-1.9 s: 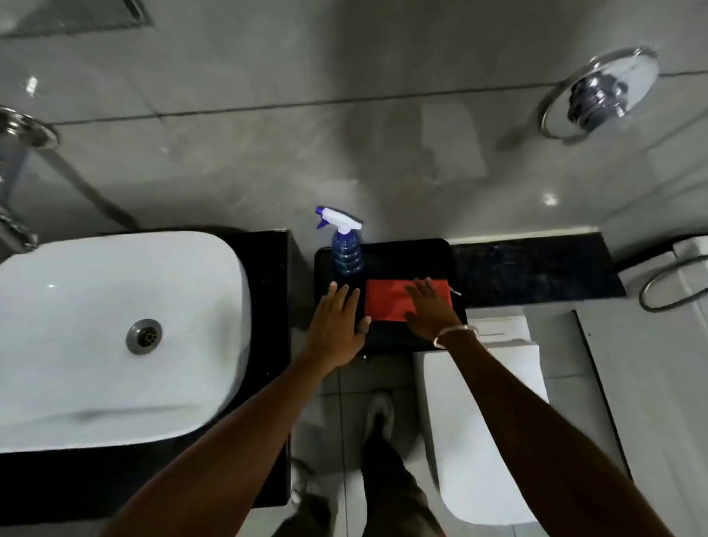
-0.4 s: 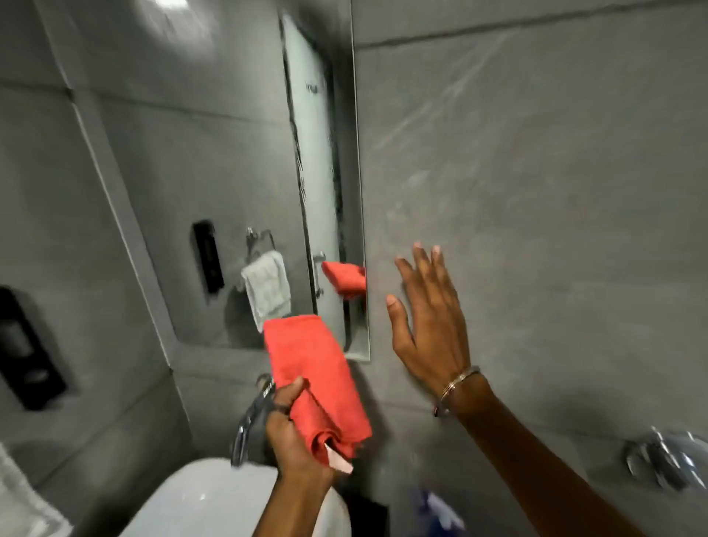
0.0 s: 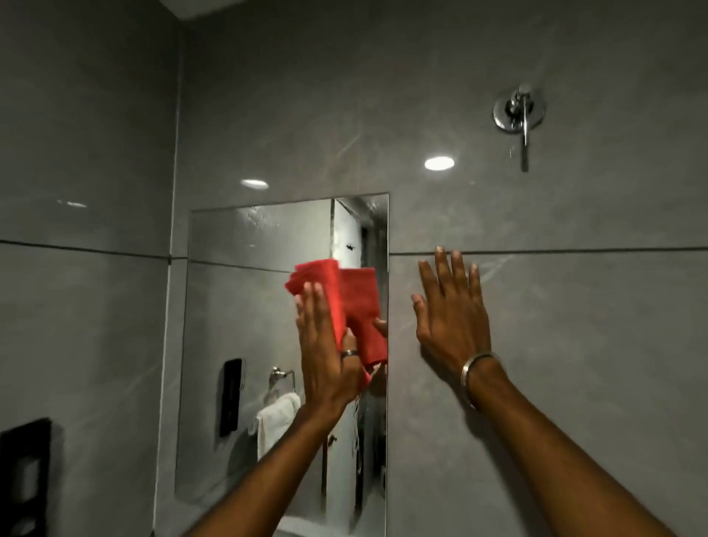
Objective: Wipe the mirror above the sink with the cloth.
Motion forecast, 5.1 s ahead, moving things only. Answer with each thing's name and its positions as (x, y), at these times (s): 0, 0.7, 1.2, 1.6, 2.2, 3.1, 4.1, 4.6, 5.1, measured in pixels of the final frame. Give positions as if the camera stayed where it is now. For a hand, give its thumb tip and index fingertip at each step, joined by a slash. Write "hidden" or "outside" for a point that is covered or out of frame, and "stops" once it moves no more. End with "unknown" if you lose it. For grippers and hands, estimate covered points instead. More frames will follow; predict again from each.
red cloth: (326, 310) (364, 238) (369, 282) (361, 249) (358, 360) (354, 518) (336, 227) (277, 241) (244, 232)
left hand: (344, 325)/(312, 287) (385, 233)/(368, 201) (397, 289)/(379, 252) (381, 245)/(361, 216) (386, 365)/(365, 328) (373, 523)/(351, 483) (359, 229)/(346, 191) (297, 233)/(280, 203) (259, 217)/(240, 193)
right hand: (419, 298)/(429, 262) (414, 310)/(424, 269) (419, 309)/(425, 269) (419, 310)/(424, 270) (413, 339)/(419, 301) (408, 365)/(416, 327) (392, 252)/(401, 215) (339, 220)/(329, 192) (310, 193)/(293, 180)

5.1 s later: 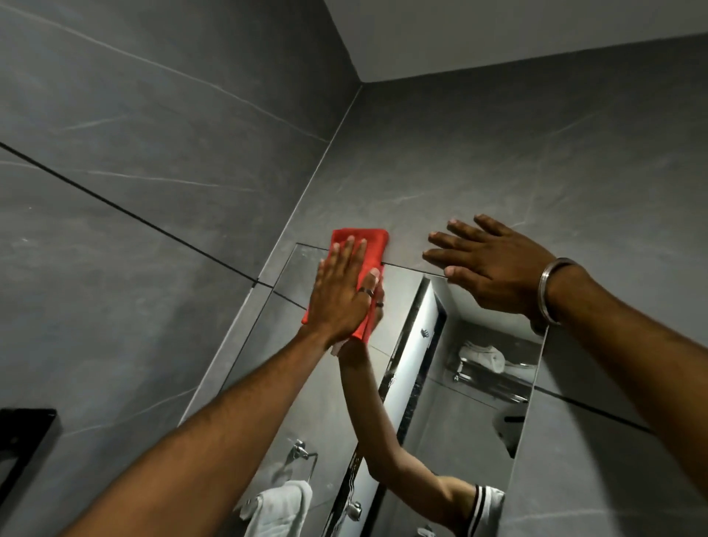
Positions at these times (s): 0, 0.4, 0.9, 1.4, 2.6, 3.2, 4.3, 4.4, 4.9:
red cloth: (348, 282) (373, 308) (298, 275) (308, 291) (274, 320) (328, 295) (310, 346) (277, 343) (246, 409)
left hand: (369, 271)/(358, 240) (395, 313)/(392, 271) (308, 270)/(305, 242) (323, 293)/(325, 259) (292, 322)/(291, 287) (340, 302)/(346, 264) (330, 362)/(329, 315) (296, 351)/(293, 310) (257, 429)/(264, 383)
right hand: (447, 264)/(425, 244) (437, 258)/(418, 236) (402, 253)/(389, 229) (400, 252)/(388, 229) (334, 318)/(341, 290) (387, 247)/(389, 225) (358, 303)/(357, 276) (347, 310)/(345, 283) (315, 350)/(321, 316)

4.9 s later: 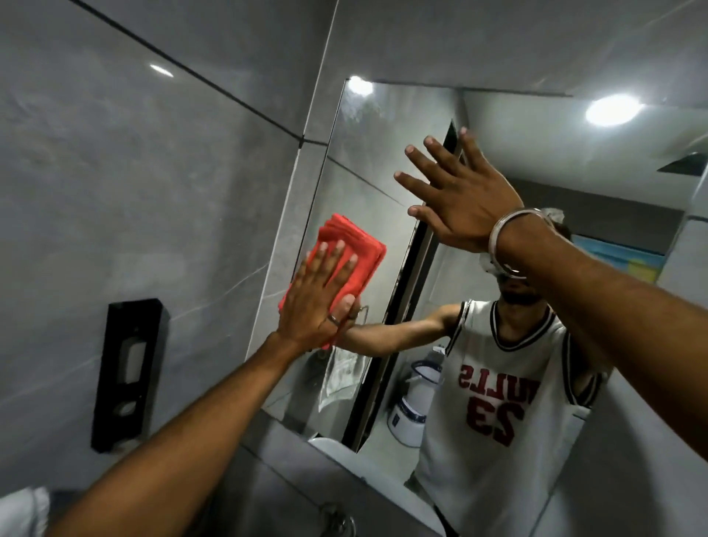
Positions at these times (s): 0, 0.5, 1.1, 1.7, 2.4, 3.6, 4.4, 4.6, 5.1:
red cloth: (335, 277) (299, 345) (287, 372) (427, 343) (273, 387) (415, 325) (575, 187) (579, 137) (619, 294)
left hand: (350, 292)/(348, 250) (318, 347)/(301, 313) (304, 369)/(287, 336) (456, 370)/(447, 322) (285, 387)/(261, 361) (433, 328)/(417, 285) (614, 201)/(626, 133) (635, 127)/(598, 71) (668, 314)/(647, 252)
right hand: (411, 208)/(402, 170) (396, 248)/(394, 202) (397, 245)/(396, 199) (424, 235)/(420, 190) (461, 319)/(456, 268) (535, 262)/(524, 209) outside outside outside

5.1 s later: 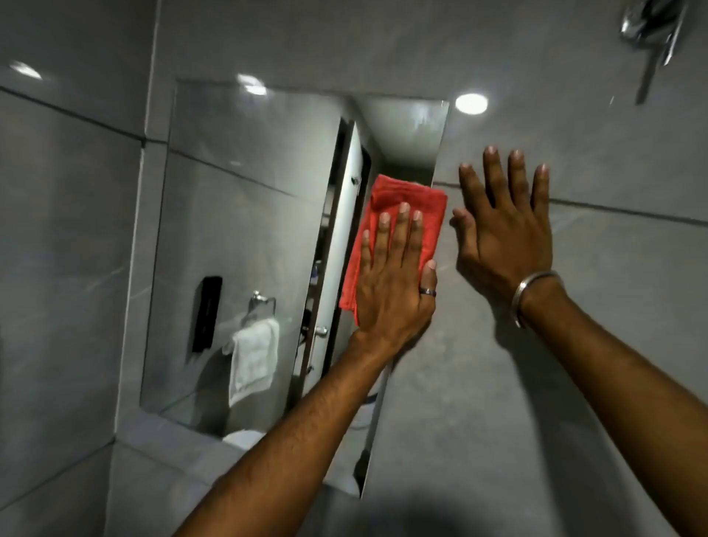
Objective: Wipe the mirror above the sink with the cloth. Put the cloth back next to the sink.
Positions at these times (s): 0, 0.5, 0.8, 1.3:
red cloth: (396, 249) (337, 484) (343, 516) outside
left hand: (429, 260)/(407, 214) (358, 512)/(351, 468) outside/(343, 511) outside
right hand: (456, 212)/(473, 160) (440, 264)/(452, 216) (439, 282)/(445, 244) outside

